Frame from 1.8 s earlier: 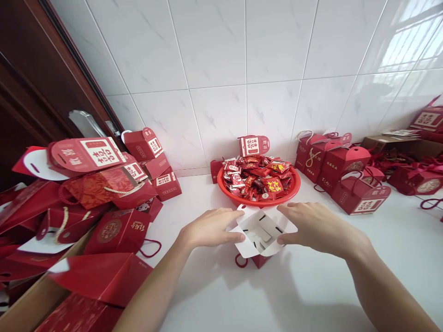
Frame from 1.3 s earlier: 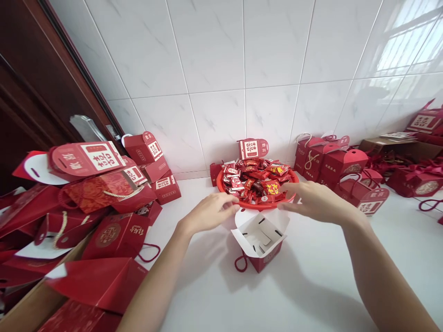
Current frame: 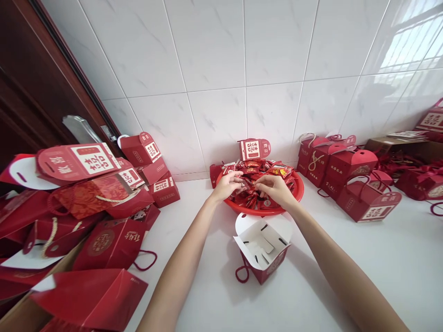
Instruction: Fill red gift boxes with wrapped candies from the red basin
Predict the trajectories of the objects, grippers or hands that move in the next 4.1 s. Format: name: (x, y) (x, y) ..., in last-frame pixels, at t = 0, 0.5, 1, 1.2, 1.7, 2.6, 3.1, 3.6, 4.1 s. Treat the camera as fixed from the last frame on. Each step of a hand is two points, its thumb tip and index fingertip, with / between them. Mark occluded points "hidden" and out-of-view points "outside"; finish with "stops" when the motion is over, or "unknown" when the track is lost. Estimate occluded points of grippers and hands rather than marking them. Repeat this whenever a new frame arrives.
bunch of red and white wrapped candies: hidden hidden hidden hidden (262, 186) (278, 174) stops
left hand: (240, 186)/(244, 174) (237, 178)/(237, 168) (236, 191)/(246, 180) (237, 192)/(247, 184) (248, 187)/(256, 176) (249, 186)/(251, 186) (235, 176)/(240, 170) (251, 208)/(260, 199) (249, 193)/(256, 191)
right hand: (254, 185)/(255, 186) (256, 183)/(257, 185) (257, 183)/(258, 185) (257, 183)/(258, 185) (254, 183)/(255, 179) (267, 175)/(273, 172) stops

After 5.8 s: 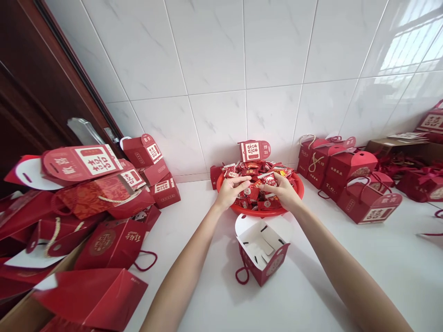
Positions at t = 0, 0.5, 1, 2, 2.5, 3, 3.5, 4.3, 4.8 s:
orange-red candy packet: hidden (260, 197) (254, 248) stops
bunch of red and white wrapped candies: (270, 180) (272, 183) (270, 184) (277, 180) (279, 177) stops
left hand: (252, 183)/(252, 178) (243, 180)/(246, 180) (249, 188)/(250, 174) (248, 209)/(254, 203) (252, 182)/(248, 179) (234, 178)/(236, 170) (251, 205)/(259, 205) (258, 211)/(261, 211) (261, 205)/(267, 204)
right hand: (258, 186)/(262, 180) (262, 193)/(263, 186) (258, 191)/(259, 183) (267, 182)/(271, 177) (268, 180)/(273, 175) stops

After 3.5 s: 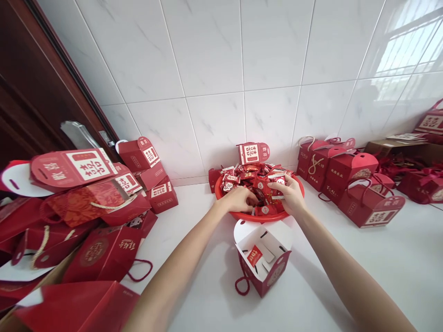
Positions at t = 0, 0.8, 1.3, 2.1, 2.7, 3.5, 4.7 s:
red wrapped candy: hidden hidden hidden (259, 206) (257, 196) (246, 186) (260, 259)
left hand: (250, 209)/(258, 209) (257, 215)/(260, 215) (261, 209)/(266, 208) (256, 217)/(268, 211) (263, 207)/(267, 198) (250, 181)/(253, 175) (250, 232)/(261, 228)

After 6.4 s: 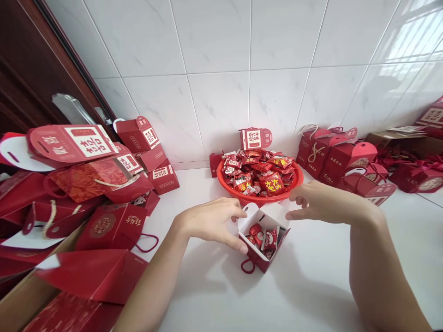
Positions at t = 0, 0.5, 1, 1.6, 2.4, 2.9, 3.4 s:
red gift box with cord handles: (264, 240) (257, 247) (256, 248) (259, 250) (268, 246) (268, 243) (271, 228)
left hand: (248, 253)/(245, 226) (243, 236)/(239, 233) (243, 236)/(249, 219) (262, 246)/(253, 235) unknown
right hand: (284, 213)/(299, 210) (274, 237)/(282, 230) (266, 261)/(278, 240) (262, 249)/(253, 223) (269, 239)/(270, 238) (273, 233)/(269, 232) (261, 206)/(269, 209)

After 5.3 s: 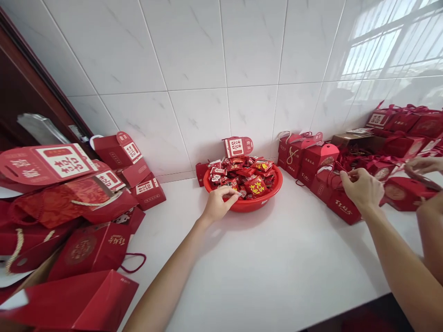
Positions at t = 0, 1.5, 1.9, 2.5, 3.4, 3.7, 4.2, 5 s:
small red gift box with white lining: (201, 173) (202, 174) (187, 185) (278, 264) (244, 249) (232, 248) (244, 240) (244, 235)
left hand: (239, 195)/(240, 197) (199, 171)/(204, 165) (190, 166)/(189, 172) (272, 246)/(264, 250) (243, 237)/(234, 248) (230, 236)/(228, 221) (228, 220)/(227, 224) (242, 197)/(245, 202)

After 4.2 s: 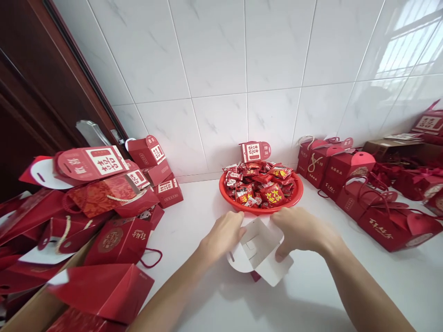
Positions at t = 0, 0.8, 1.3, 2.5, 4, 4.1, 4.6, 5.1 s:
left hand: (242, 227)/(240, 231) (258, 204)/(260, 210) (272, 209)/(261, 213) (276, 207)/(279, 209) (256, 177)/(256, 165) (252, 175)/(253, 166) (250, 180)/(256, 179) (251, 185)/(264, 179)
right hand: (279, 258)/(280, 239) (269, 198)/(273, 190) (271, 178)/(275, 174) (282, 174)/(284, 170) (272, 170)/(275, 177) (274, 170)/(276, 179) (267, 176)/(268, 180) (267, 177)/(269, 181)

